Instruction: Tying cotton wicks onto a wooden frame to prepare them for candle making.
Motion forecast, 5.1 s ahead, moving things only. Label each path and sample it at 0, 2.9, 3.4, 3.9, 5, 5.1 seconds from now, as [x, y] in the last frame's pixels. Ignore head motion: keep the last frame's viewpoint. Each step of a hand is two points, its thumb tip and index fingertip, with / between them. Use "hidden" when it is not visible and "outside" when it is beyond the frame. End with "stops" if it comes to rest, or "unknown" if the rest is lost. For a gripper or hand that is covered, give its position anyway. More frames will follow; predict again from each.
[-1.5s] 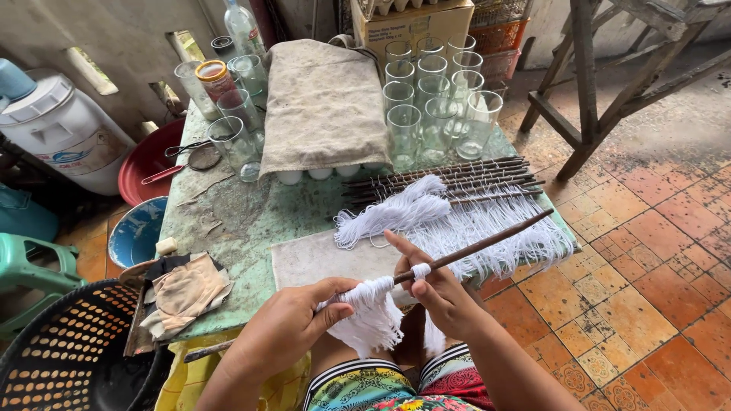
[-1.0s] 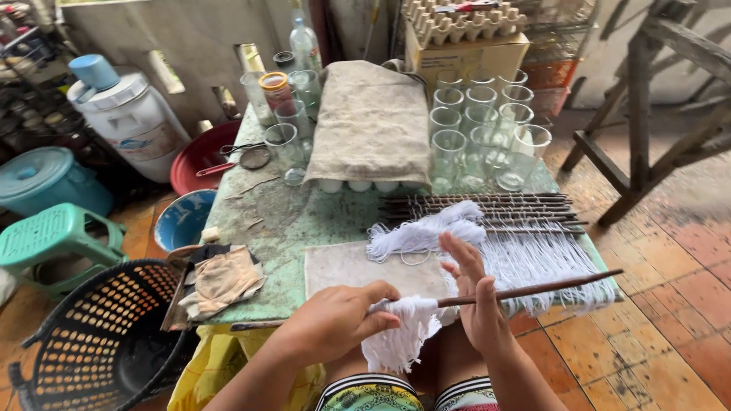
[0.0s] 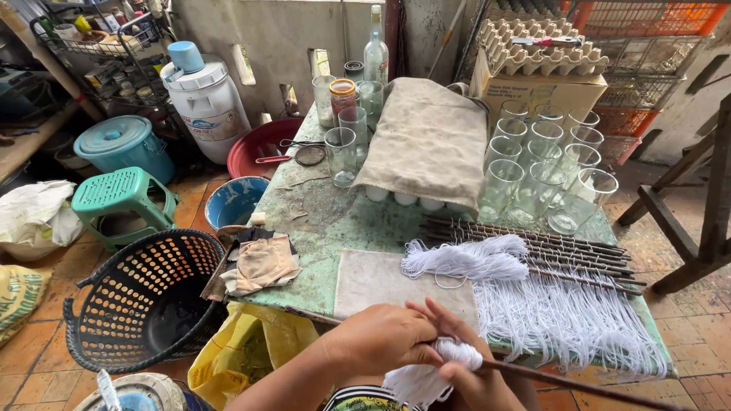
wooden stick draped with white wicks: [443, 358] [380, 192] [344, 74] [420, 140] stops
left hand: [441, 361]/[428, 346] [302, 266]/[315, 232] [346, 120]/[344, 97] [457, 187]/[451, 175] [436, 286]/[440, 278] [440, 287]/[437, 283]

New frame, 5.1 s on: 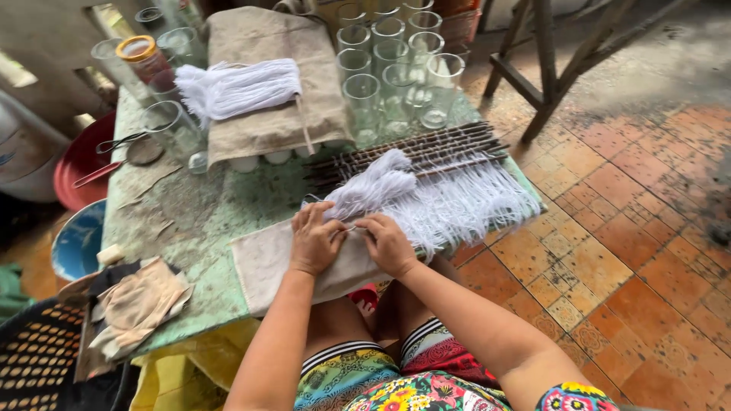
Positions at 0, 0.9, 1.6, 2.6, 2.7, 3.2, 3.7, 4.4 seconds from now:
single white cotton wick: hidden hidden hidden outside outside outside outside [343, 408]
left hand: [347, 233]/[342, 230] [319, 206]/[315, 210] [315, 208]/[312, 208] outside outside outside outside/[321, 380] [321, 406]/[334, 388]
right hand: [362, 236]/[354, 225] [346, 244]/[354, 201] [342, 248]/[349, 198] [326, 243]/[326, 210] [308, 295]/[297, 255] outside outside outside

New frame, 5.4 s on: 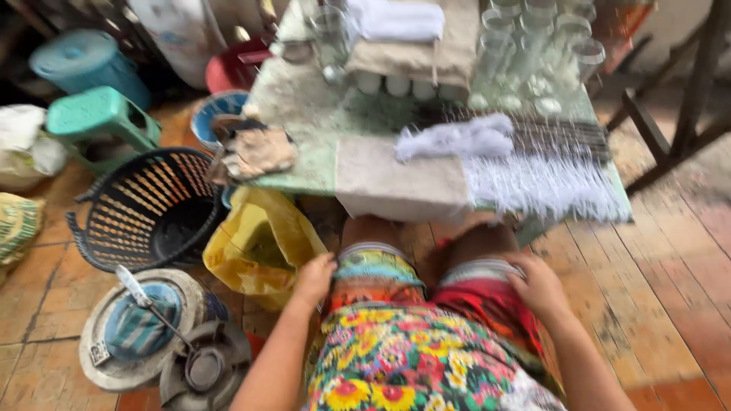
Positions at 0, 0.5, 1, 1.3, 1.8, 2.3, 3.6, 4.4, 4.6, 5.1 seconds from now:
single white cotton wick: hidden hidden [410, 140] [408, 148] [411, 168] [419, 176] [411, 140] [416, 155] [423, 144] [430, 138]
left hand: [334, 264]/[335, 258] [327, 239]/[330, 240] [413, 132]/[416, 138] [407, 141]/[407, 143] [363, 159]/[360, 162] [377, 166]/[373, 164] [434, 126]/[437, 124] [430, 146]/[430, 144] [422, 138]/[420, 138] [434, 135]/[432, 137]
right hand: [504, 274]/[503, 261] [510, 236]/[514, 238] [413, 153]/[408, 150] [418, 153]/[418, 159] [466, 169]/[467, 173] [479, 167]/[478, 166] [437, 135]/[450, 103] [425, 155]/[422, 157] [430, 147]/[428, 148] [429, 141]/[431, 140]

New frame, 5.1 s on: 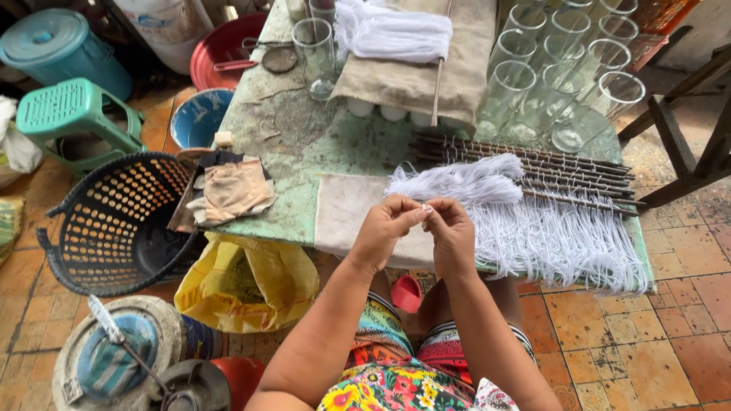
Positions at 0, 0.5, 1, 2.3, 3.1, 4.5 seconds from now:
left hand: [431, 212]/[429, 211] [427, 212]/[428, 211] [428, 211]/[430, 204] [389, 196]/[386, 197] [394, 202]/[399, 195] [409, 208]/[414, 219]
right hand: [426, 209]/[428, 206] [451, 202]/[443, 212] [421, 236]/[420, 236] [417, 191]/[420, 176] [411, 202]/[411, 186] [468, 201]/[466, 205]

